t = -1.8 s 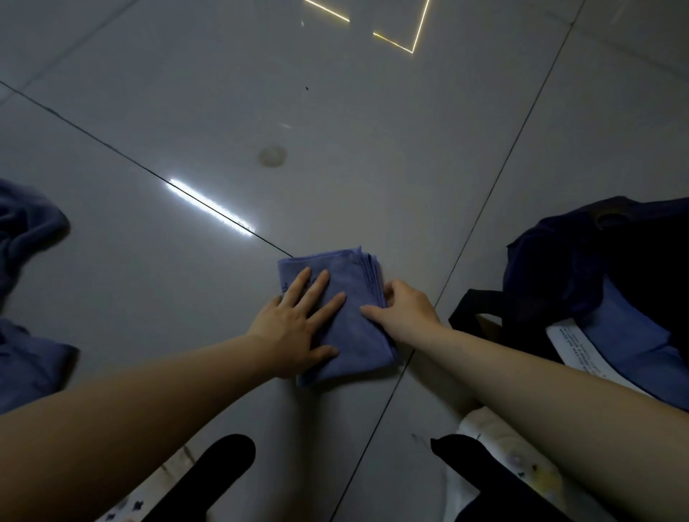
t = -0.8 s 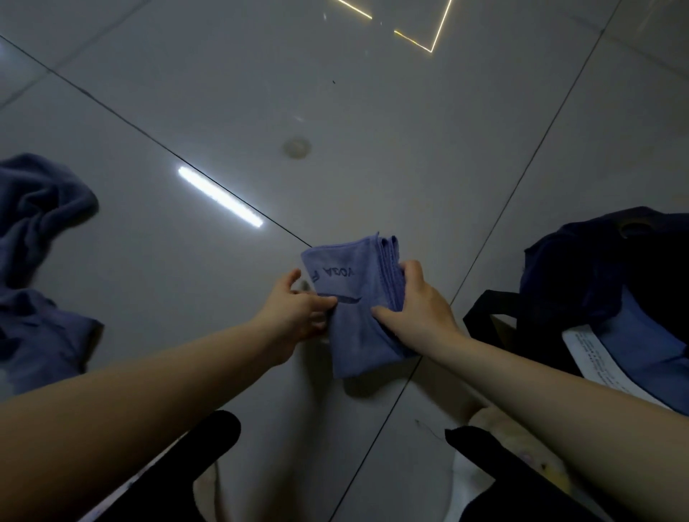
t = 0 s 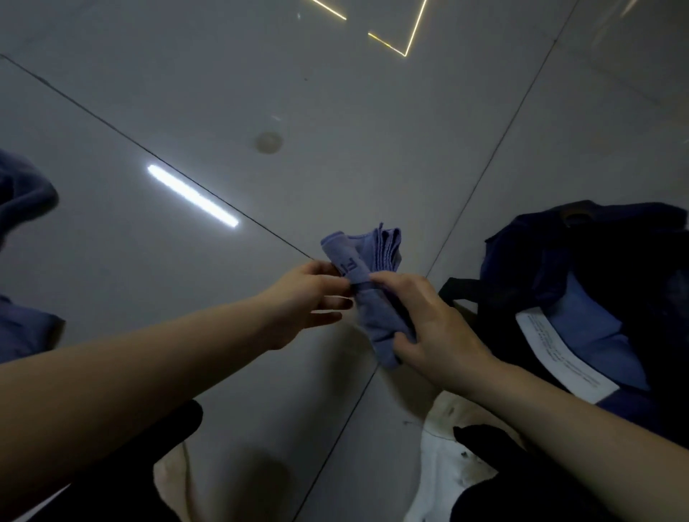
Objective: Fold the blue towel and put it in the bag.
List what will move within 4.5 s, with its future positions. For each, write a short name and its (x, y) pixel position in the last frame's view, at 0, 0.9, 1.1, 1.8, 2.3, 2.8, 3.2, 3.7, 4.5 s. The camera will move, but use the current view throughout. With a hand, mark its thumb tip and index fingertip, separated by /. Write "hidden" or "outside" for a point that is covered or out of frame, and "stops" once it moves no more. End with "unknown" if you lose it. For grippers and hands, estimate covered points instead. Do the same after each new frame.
blue towel: (371, 291) (375, 336) (352, 336) (367, 353) (598, 340) (647, 343) (668, 363) (661, 383) (653, 381)
navy duffel bag: (590, 307) (590, 307) (590, 307) (590, 307) (590, 307) (559, 340) (581, 341) (578, 353) (574, 351)
left hand: (355, 286)/(353, 274) (384, 343)/(375, 314) (365, 344)/(357, 318) (367, 402)/(393, 297) (627, 391)/(627, 287) outside/(637, 288) outside/(661, 308) (674, 421)/(648, 340) (667, 419)/(645, 344)
right hand: (392, 330)/(368, 273) (408, 321)/(408, 277) (399, 356)/(393, 266) (380, 268)/(377, 236) (662, 300)/(686, 278) (688, 376)/outside outside outside outside

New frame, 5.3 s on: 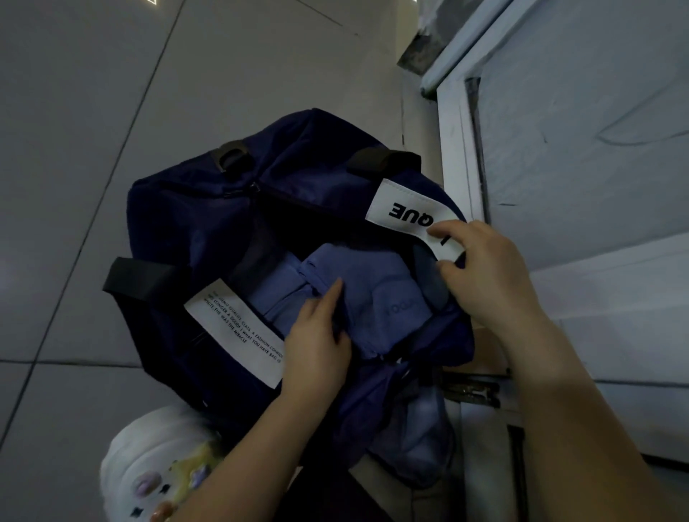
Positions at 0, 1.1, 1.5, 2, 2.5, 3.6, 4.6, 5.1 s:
blue towel: (368, 296) (375, 302) (382, 310) (385, 307) (378, 307) hidden hidden hidden
navy duffel bag: (301, 285) (300, 286) (301, 284) (308, 283) (312, 287) (301, 332) hidden hidden
left hand: (338, 325)/(335, 275) (370, 347)/(389, 338) (375, 322)/(383, 277) (395, 324)/(406, 287) (402, 350)/(420, 327) (106, 367)/(104, 381) unknown
right hand: (445, 258)/(429, 224) (453, 270)/(435, 237) (455, 267)/(436, 236) (464, 256)/(442, 224) (466, 267)/(444, 235) (200, 284)/(183, 248) unknown

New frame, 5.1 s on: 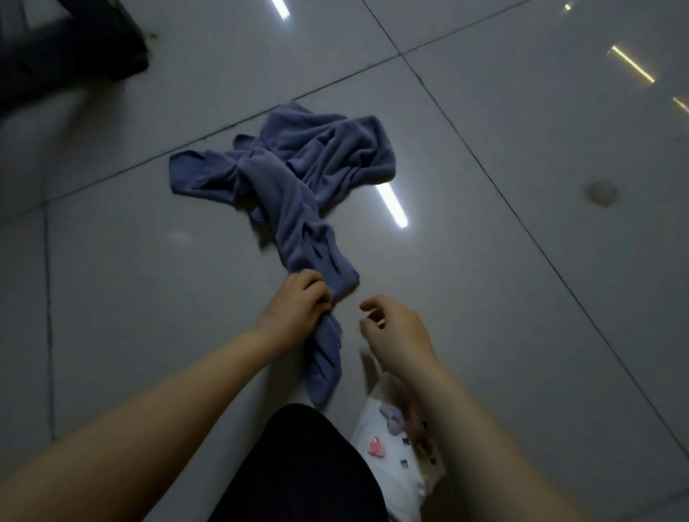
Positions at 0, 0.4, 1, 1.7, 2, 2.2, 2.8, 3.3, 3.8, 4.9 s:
left hand: (326, 298)/(319, 303) (309, 325)/(324, 309) (359, 263)/(353, 256) unknown
right hand: (362, 317)/(360, 305) (350, 330)/(350, 329) (391, 269)/(386, 270) unknown

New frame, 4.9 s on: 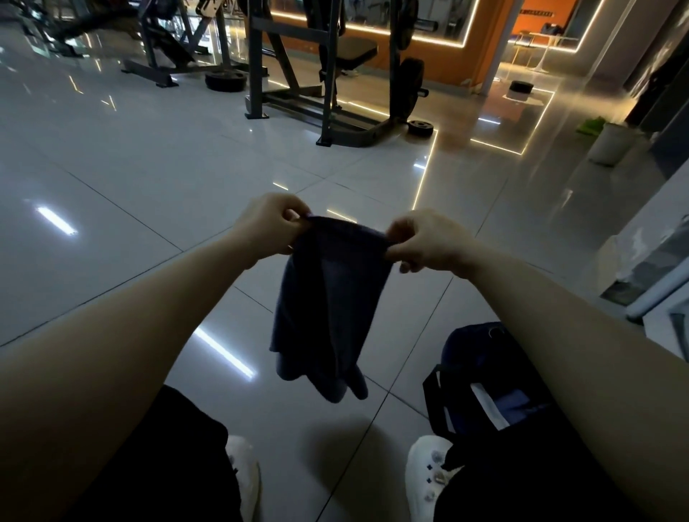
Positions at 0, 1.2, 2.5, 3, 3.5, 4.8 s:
blue towel: (328, 301) (332, 295) (355, 324) (353, 325) (372, 329) (380, 282)
left hand: (313, 218)/(311, 219) (343, 212)/(355, 213) (361, 193)/(372, 193) (357, 197)/(366, 192) (339, 202)/(338, 200) (282, 180)/(281, 188)
right hand: (382, 254)/(382, 250) (344, 248)/(337, 215) (398, 218)/(406, 207) (365, 240)/(363, 233) (378, 251)/(381, 241) (490, 193)/(497, 193)

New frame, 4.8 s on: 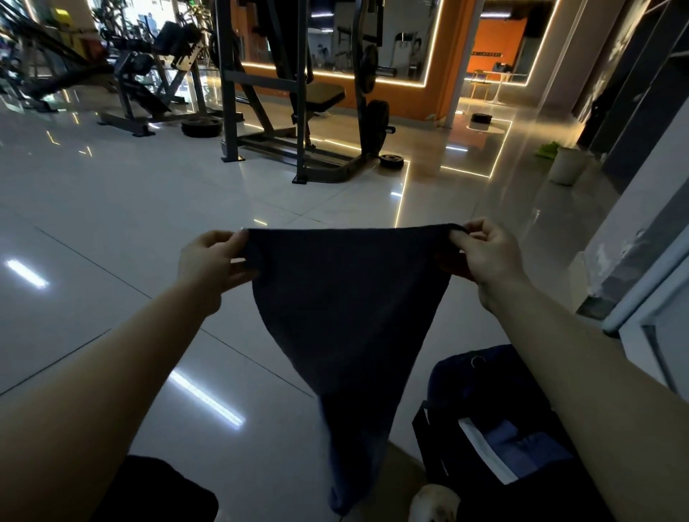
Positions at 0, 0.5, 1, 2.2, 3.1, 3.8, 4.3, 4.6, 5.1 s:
blue towel: (350, 328) (347, 316) (366, 315) (339, 344) (327, 297) (319, 326) (322, 373) stops
left hand: (245, 233)/(244, 241) (232, 212)/(231, 207) (156, 80)/(163, 69) (176, 164)/(169, 155) (190, 117)/(179, 119) (268, 233)/(265, 235) (272, 346)/(271, 345) (274, 411)/(275, 412) (259, 450)/(265, 447)
right hand: (448, 232)/(454, 232) (465, 215)/(463, 213) (610, 98)/(614, 83) (532, 169)/(528, 168) (471, 139)/(474, 137) (384, 247)/(385, 246) (373, 355)/(371, 352) (365, 387)/(365, 380) (366, 442)/(368, 438)

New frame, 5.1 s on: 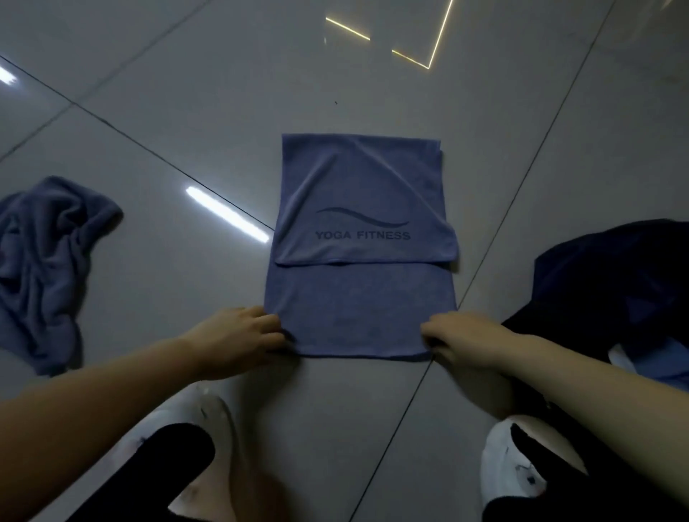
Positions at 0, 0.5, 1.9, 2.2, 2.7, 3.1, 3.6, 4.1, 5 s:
blue towel: (363, 248) (360, 287) (358, 294) (356, 291) (357, 232) (358, 244) stops
left hand: (269, 362)/(278, 351) (298, 357)/(293, 345) (272, 363)/(296, 356) (279, 341)/(299, 334) (274, 240)/(266, 240) (256, 331)/(267, 325) (260, 216)/(255, 213) (257, 318)/(266, 318) (243, 332)/(252, 320)
right hand: (428, 349)/(432, 345) (426, 361)/(427, 361) (443, 353)/(437, 348) (432, 350)/(423, 342) (454, 264)/(452, 261) (450, 345)/(450, 338) (477, 219)/(477, 220) (447, 345)/(443, 338) (445, 343)/(446, 338)

